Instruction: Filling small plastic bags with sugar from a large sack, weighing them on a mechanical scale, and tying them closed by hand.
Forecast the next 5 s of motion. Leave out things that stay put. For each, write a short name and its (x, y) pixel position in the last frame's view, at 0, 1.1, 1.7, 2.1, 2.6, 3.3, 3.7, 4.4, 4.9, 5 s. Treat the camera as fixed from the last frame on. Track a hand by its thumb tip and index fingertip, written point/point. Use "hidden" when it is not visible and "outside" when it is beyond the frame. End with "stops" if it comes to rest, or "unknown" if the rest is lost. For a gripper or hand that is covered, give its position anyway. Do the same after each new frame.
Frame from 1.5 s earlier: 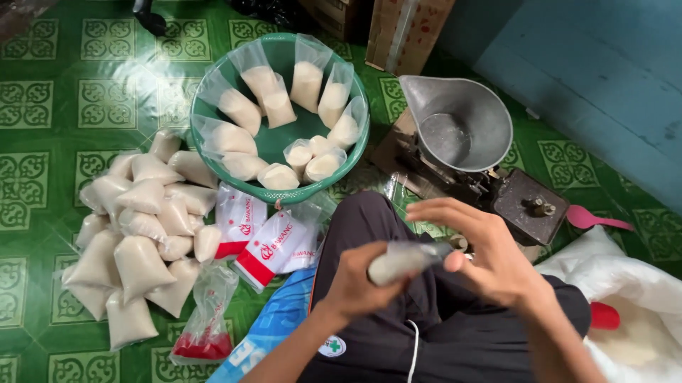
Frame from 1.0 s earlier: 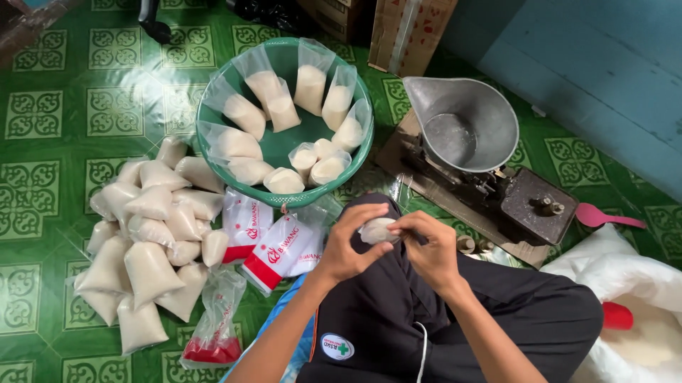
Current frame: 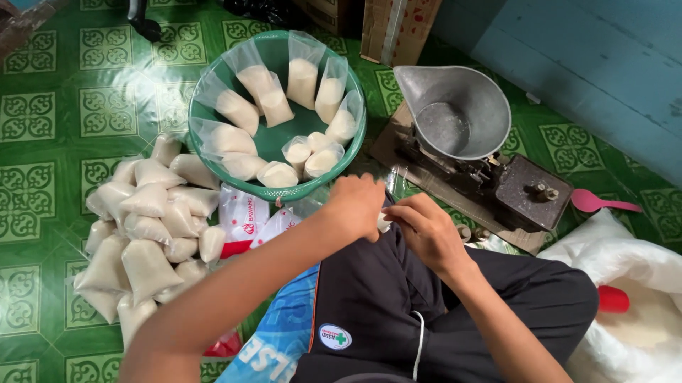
small clear plastic bag of sugar: (383, 222) (383, 224) (386, 224) (388, 224) (390, 237) (392, 256) (393, 275) (399, 283) (388, 240) (387, 241)
left hand: (374, 237)/(371, 200) (358, 226)/(360, 211) (360, 235)/(366, 220) (365, 231)/(365, 219) (353, 232)/(358, 224) (376, 245)/(366, 249) (377, 258)/(361, 267) (369, 272)/(369, 274) (365, 236)/(362, 238) (362, 237)/(360, 241)
right hand: (392, 212)/(388, 213) (399, 224)/(398, 221) (398, 225)/(400, 219) (380, 236)/(388, 198) (389, 228)/(395, 224) (412, 253)/(420, 256) (412, 268)/(418, 269) (418, 273)/(420, 280) (406, 235)/(410, 241) (403, 233)/(408, 241)

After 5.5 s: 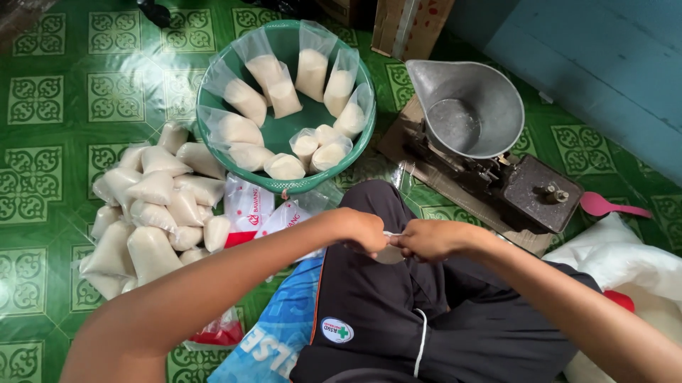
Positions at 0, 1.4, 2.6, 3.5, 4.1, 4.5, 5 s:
small clear plastic bag of sugar: (389, 251) (376, 231) stops
left hand: (376, 250)/(360, 255) (379, 241)/(383, 261) stops
right hand: (398, 242)/(413, 257) (391, 239)/(387, 258) stops

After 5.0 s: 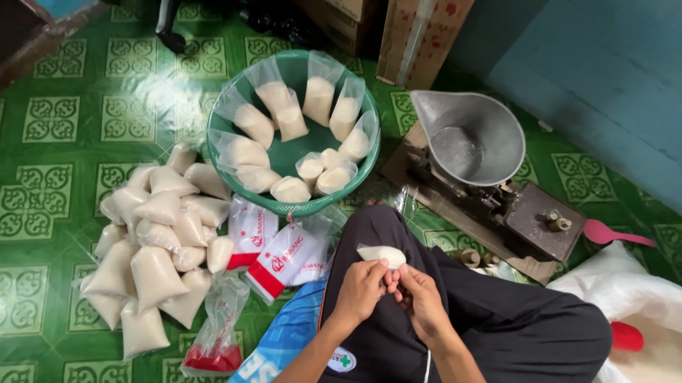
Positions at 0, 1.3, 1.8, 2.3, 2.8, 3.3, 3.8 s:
small clear plastic bag of sugar: (383, 256) outside (455, 357) (423, 340) (401, 261) (396, 235) (532, 345)
left hand: (385, 263)/(389, 287) (517, 368)/(493, 376) (411, 346)/(397, 343) (404, 319)/(395, 318) (404, 273)/(401, 285) (392, 235)/(388, 251) (486, 332)/(461, 320)
right hand: (403, 266)/(393, 281) (516, 353)/(532, 359) (465, 319)/(459, 312) (444, 324)/(458, 319) (421, 266)/(428, 279) (402, 241)/(403, 255) (441, 274)/(442, 270)

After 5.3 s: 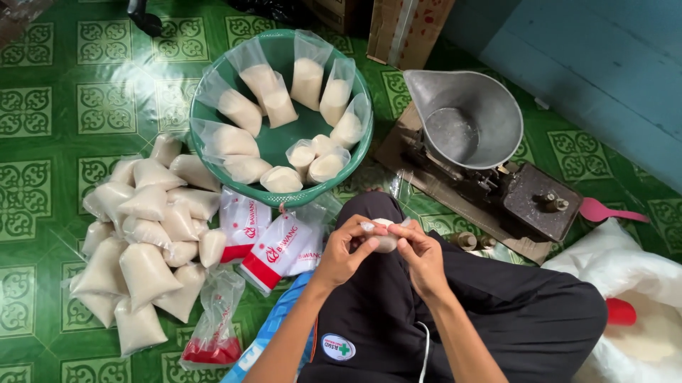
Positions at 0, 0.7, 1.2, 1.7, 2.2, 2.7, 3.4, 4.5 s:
left hand: (381, 241)/(385, 237) (386, 231)/(384, 231) (388, 234)/(385, 217) (387, 230)/(382, 217) (392, 231)/(391, 225) (394, 235)/(385, 235) (392, 244)/(375, 234) (380, 241)/(380, 247)
right hand: (394, 239)/(387, 231) (387, 228)/(391, 223) (389, 233)/(386, 226) (398, 224)/(391, 230) (393, 235)/(397, 235) (399, 229)/(396, 235) (398, 232)/(397, 237) (397, 229)/(404, 235)

